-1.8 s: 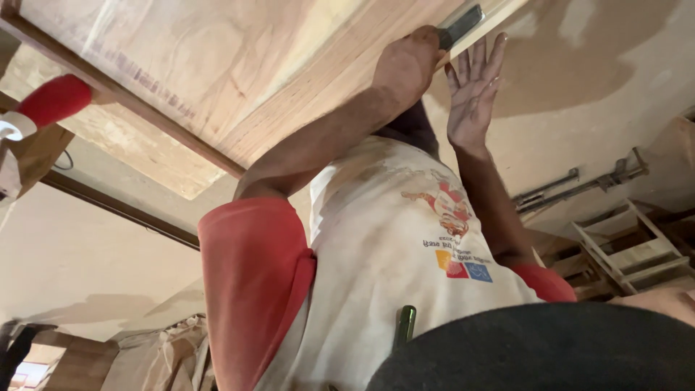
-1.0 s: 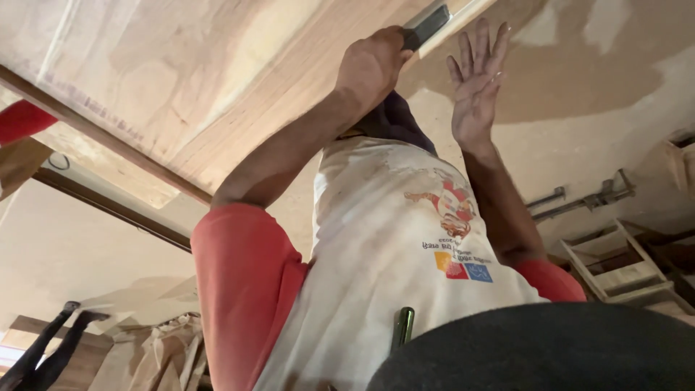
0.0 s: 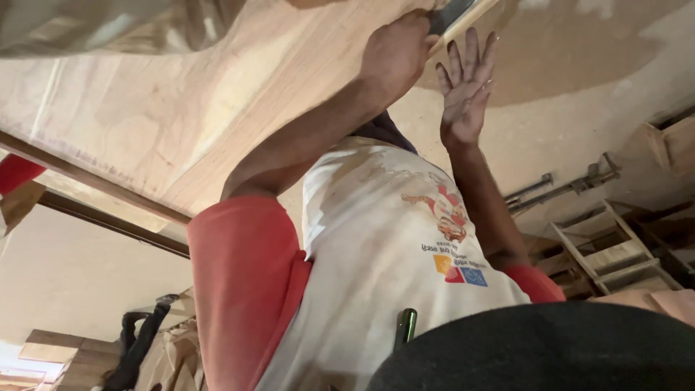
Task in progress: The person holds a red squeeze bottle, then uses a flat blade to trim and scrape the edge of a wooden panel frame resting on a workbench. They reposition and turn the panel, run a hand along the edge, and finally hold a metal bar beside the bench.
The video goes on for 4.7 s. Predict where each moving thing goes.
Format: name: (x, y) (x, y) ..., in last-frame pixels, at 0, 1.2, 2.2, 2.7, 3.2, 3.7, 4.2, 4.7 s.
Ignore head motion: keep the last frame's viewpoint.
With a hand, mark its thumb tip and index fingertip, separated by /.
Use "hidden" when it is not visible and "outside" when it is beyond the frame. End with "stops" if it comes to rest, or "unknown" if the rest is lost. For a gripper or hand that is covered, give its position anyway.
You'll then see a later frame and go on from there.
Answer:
chisel with red and blue handle: (437, 22) (466, 2) (442, 110) (353, 108) (263, 170) (259, 188) (291, 146) (410, 23)
left hand: (433, 39)/(422, 38) (487, 0)/outside (436, 122)/(436, 111) (355, 122)/(358, 122) (265, 173)/(264, 171) (267, 197)/(257, 196) (295, 152)/(288, 143) (411, 28)/(411, 31)
right hand: (491, 83)/(491, 40) (513, 85)/(508, 43) (565, 100)/(523, 43) (476, 104)/(475, 67) (457, 89)/(453, 100) (482, 34)/(496, 3) (571, 3)/outside (553, 4)/outside

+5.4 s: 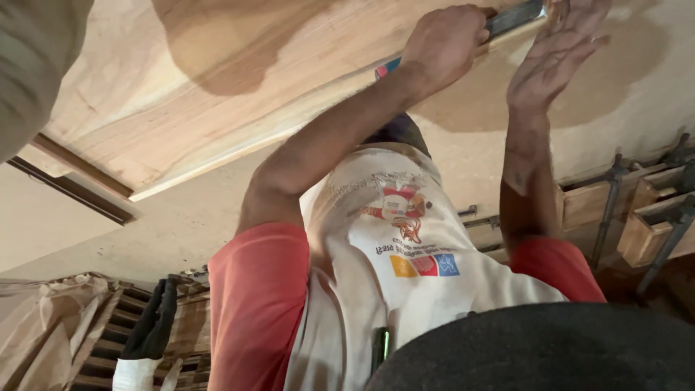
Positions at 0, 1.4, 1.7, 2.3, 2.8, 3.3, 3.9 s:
chisel with red and blue handle: (486, 28) (364, 114) (289, 138) (185, 192) (128, 148) (166, 103) (140, 122)
left hand: (485, 36)/(488, 22) (364, 126)/(365, 129) (296, 150)/(300, 144) (214, 197)/(169, 195) (141, 146)/(96, 142) (188, 112)/(164, 101) (159, 121)/(112, 113)
right hand: (600, 50)/outside (519, 60)/(463, 8) (411, 51)/(341, 20) (147, 77)/(109, 80) (189, 70)/(149, 59) (208, 59)/(169, 36) (171, 94)/(134, 64)

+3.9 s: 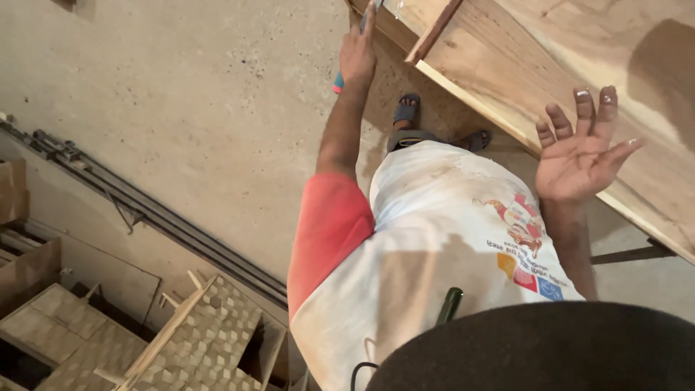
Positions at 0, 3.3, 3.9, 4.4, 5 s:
chisel with red and blue handle: (361, 33) (415, 80) (378, 132) (375, 127) (376, 126)
left hand: (362, 49)/(368, 6) (433, 82)/(424, 80) (384, 127)/(380, 130) (383, 123)/(380, 125) (383, 122)/(380, 124)
right hand: (639, 147)/(605, 96) (618, 140)/(625, 128) (461, 57)/(445, 49) (474, 47)/(467, 42) (489, 39)/(475, 17)

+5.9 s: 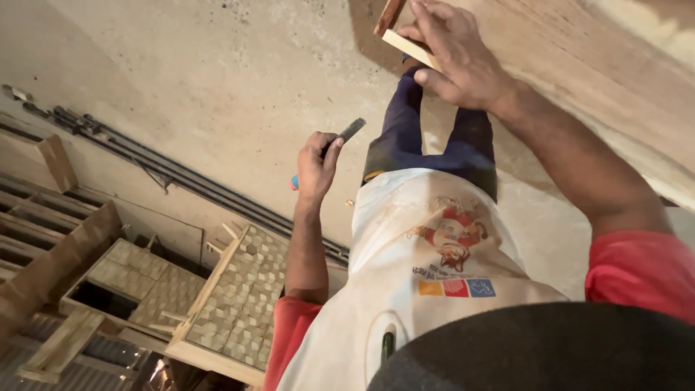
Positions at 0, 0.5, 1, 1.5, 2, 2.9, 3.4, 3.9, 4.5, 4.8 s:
chisel with red and blue handle: (335, 146) (333, 146) (334, 147) (334, 148) (331, 147) (335, 116) outside outside outside outside
left hand: (340, 140)/(337, 140) (340, 142)/(337, 142) (341, 143)/(339, 142) (343, 146)/(341, 146) (342, 146)/(339, 146) (356, 120)/(352, 127) outside outside outside outside
right hand: (414, 78)/outside (409, 85)/(416, 11) (462, 140)/(462, 78) (501, 175)/(519, 124) (552, 204)/(583, 175) (490, 158)/(523, 135) (456, 132)/(509, 97) (456, 121)/(507, 81) (461, 116)/(512, 66) (471, 117)/(526, 70)

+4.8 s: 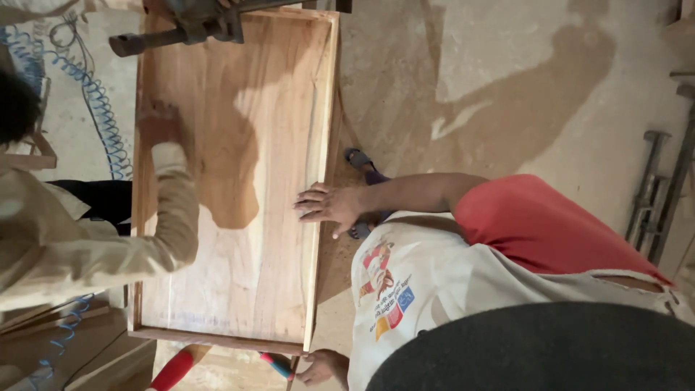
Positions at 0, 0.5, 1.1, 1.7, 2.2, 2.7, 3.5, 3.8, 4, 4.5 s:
left hand: (251, 349)/(240, 356) (162, 246)/(154, 248) (214, 272)/(212, 268) (350, 319)/(346, 317) (343, 268)/(346, 265) (384, 292)/(393, 293) (359, 282)/(364, 280) (375, 285)/(379, 284) (374, 283)/(378, 282) (358, 277)/(361, 273)
right hand: (337, 240)/(299, 221) (338, 224)/(298, 209) (349, 209)/(310, 203) (339, 207)/(304, 190) (332, 199)/(316, 183) (326, 219)/(309, 196) (327, 218)/(307, 194) (327, 216)/(307, 196) (328, 213)/(306, 195) (342, 205)/(326, 181)

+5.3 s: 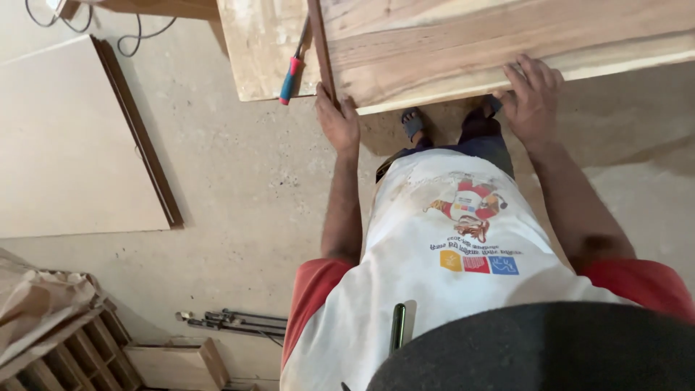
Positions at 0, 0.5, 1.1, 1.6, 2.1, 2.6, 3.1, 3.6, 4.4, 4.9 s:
left hand: (347, 96)/(319, 82) (336, 98)/(316, 85) (337, 99)/(319, 84) (332, 94)/(320, 85) (339, 95)/(321, 90) (336, 96)/(322, 90) (333, 88)/(321, 81) stops
right hand: (497, 93)/(509, 69) (492, 92)/(496, 76) (492, 98)/(494, 88) (497, 93)/(496, 86) (507, 73)/(504, 84) (506, 79)/(502, 63) (511, 72)/(510, 46) (534, 67)/(550, 35) (545, 68)/(558, 36) (543, 68)/(559, 38)

